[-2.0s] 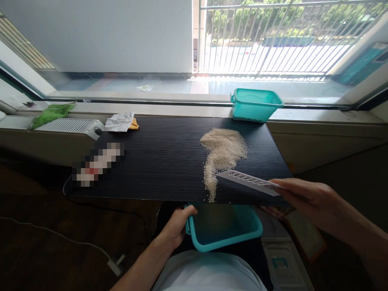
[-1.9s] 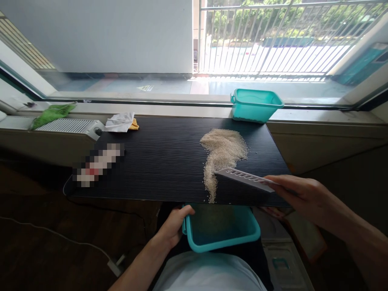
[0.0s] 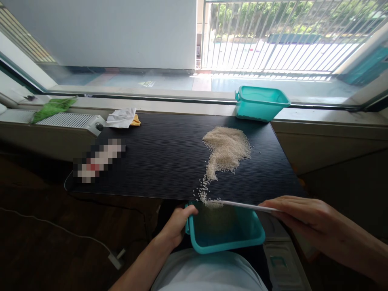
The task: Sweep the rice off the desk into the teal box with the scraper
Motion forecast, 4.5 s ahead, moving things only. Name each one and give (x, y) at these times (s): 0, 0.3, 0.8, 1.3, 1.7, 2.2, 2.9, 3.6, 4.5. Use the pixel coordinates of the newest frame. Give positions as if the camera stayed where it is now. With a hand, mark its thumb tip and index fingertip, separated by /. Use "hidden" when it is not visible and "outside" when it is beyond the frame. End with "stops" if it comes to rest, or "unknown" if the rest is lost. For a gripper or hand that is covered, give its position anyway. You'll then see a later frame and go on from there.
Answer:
teal plastic box: (226, 226) (224, 225) (215, 223) (215, 224) (220, 224) (224, 224) (229, 226) (234, 229) (248, 232)
white slotted scraper: (246, 206) (238, 191) (229, 198) (220, 202) (242, 212) (248, 196) (232, 159) (229, 180) hidden
pile of white rice: (226, 150) (226, 149) (225, 149) (227, 149) (227, 149) (227, 149) (227, 150) (225, 159) (224, 157)
left hand: (199, 209)/(199, 208) (197, 210)/(197, 207) (190, 209)/(191, 207) (190, 210)/(191, 207) (193, 209)/(193, 209) (198, 209)/(199, 208) (203, 207)/(202, 205) (207, 212)/(205, 210) (219, 213)/(218, 213)
right hand: (275, 214)/(260, 211) (266, 197)/(253, 194) (257, 201)/(244, 200) (249, 203)/(234, 201) (277, 220)/(259, 215) (282, 201)/(265, 195) (257, 161)/(245, 160) (263, 185)/(247, 182) unknown

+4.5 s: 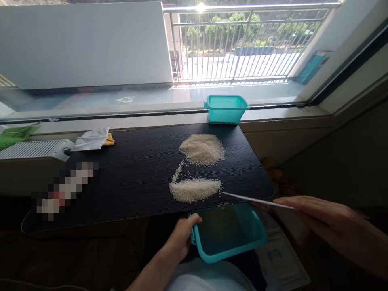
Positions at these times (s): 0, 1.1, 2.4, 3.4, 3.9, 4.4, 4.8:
teal plastic box: (229, 231) (226, 231) (227, 232) (226, 232) (226, 230) (226, 231) (220, 229)
white slotted scraper: hidden (255, 206) (252, 192) (238, 179) (253, 209) (249, 206) (234, 178)
left hand: (201, 218)/(201, 218) (199, 219)/(199, 217) (199, 220)/(198, 219) (198, 220)/(197, 220) (199, 219)/(196, 220) (197, 220)/(196, 221) (193, 219)/(192, 219)

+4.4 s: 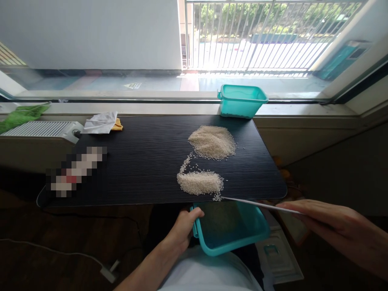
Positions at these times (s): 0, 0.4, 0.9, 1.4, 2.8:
white slotted scraper: (262, 205) (246, 175) (258, 216) (244, 183) (235, 172)
right hand: (296, 215)/(278, 208) (275, 179)/(261, 175) (296, 223)/(276, 216) (273, 189)/(259, 186) (263, 176)/(251, 174)

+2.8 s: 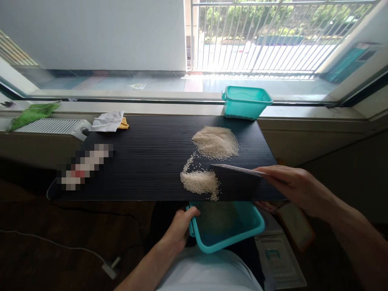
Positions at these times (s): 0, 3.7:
white slotted scraper: (239, 172) (256, 210)
right hand: (267, 177)/(255, 175) (272, 215)/(257, 207)

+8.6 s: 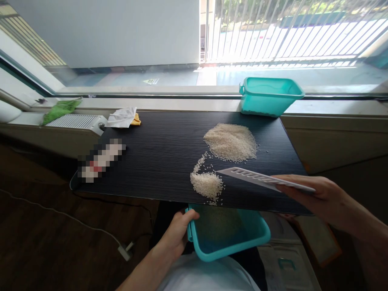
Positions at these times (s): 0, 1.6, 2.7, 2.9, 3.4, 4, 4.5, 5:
teal plastic box: (227, 231) (216, 228) (217, 227) (216, 227) (216, 227) (213, 227) (207, 225) (208, 224)
white slotted scraper: (264, 180) hidden (251, 171) (248, 179) (261, 209) (239, 170) (246, 198) (248, 214)
left hand: (201, 213)/(198, 213) (188, 213)/(188, 211) (190, 213)/(189, 212) (189, 213)/(188, 212) (189, 213)/(188, 212) (186, 213)/(185, 212) (182, 212)/(179, 213) (181, 213)/(180, 213)

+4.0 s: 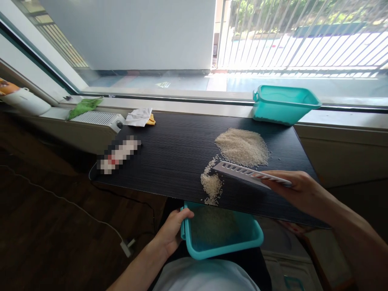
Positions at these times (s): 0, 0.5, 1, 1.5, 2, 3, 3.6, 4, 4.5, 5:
teal plastic box: (221, 230) (216, 227) (216, 227) (215, 227) (215, 227) (209, 224) (208, 222) (211, 223) (229, 233) (232, 234)
white slotted scraper: (252, 175) (258, 204) (261, 219) (250, 189) (247, 188) (229, 199) (217, 207) (221, 197) (278, 153) (259, 148)
left hand: (195, 213)/(194, 213) (191, 212)/(188, 212) (190, 213)/(189, 212) (188, 213)/(187, 212) (188, 213)/(188, 211) (184, 210)/(182, 211) (183, 208)/(184, 207) (186, 211)/(186, 208) (200, 212)/(198, 213) (204, 210)/(199, 213)
right hand: (263, 181)/(254, 179) (272, 210)/(258, 204) (276, 223)/(258, 217) (262, 194)/(251, 190) (258, 191)/(246, 189) unknown

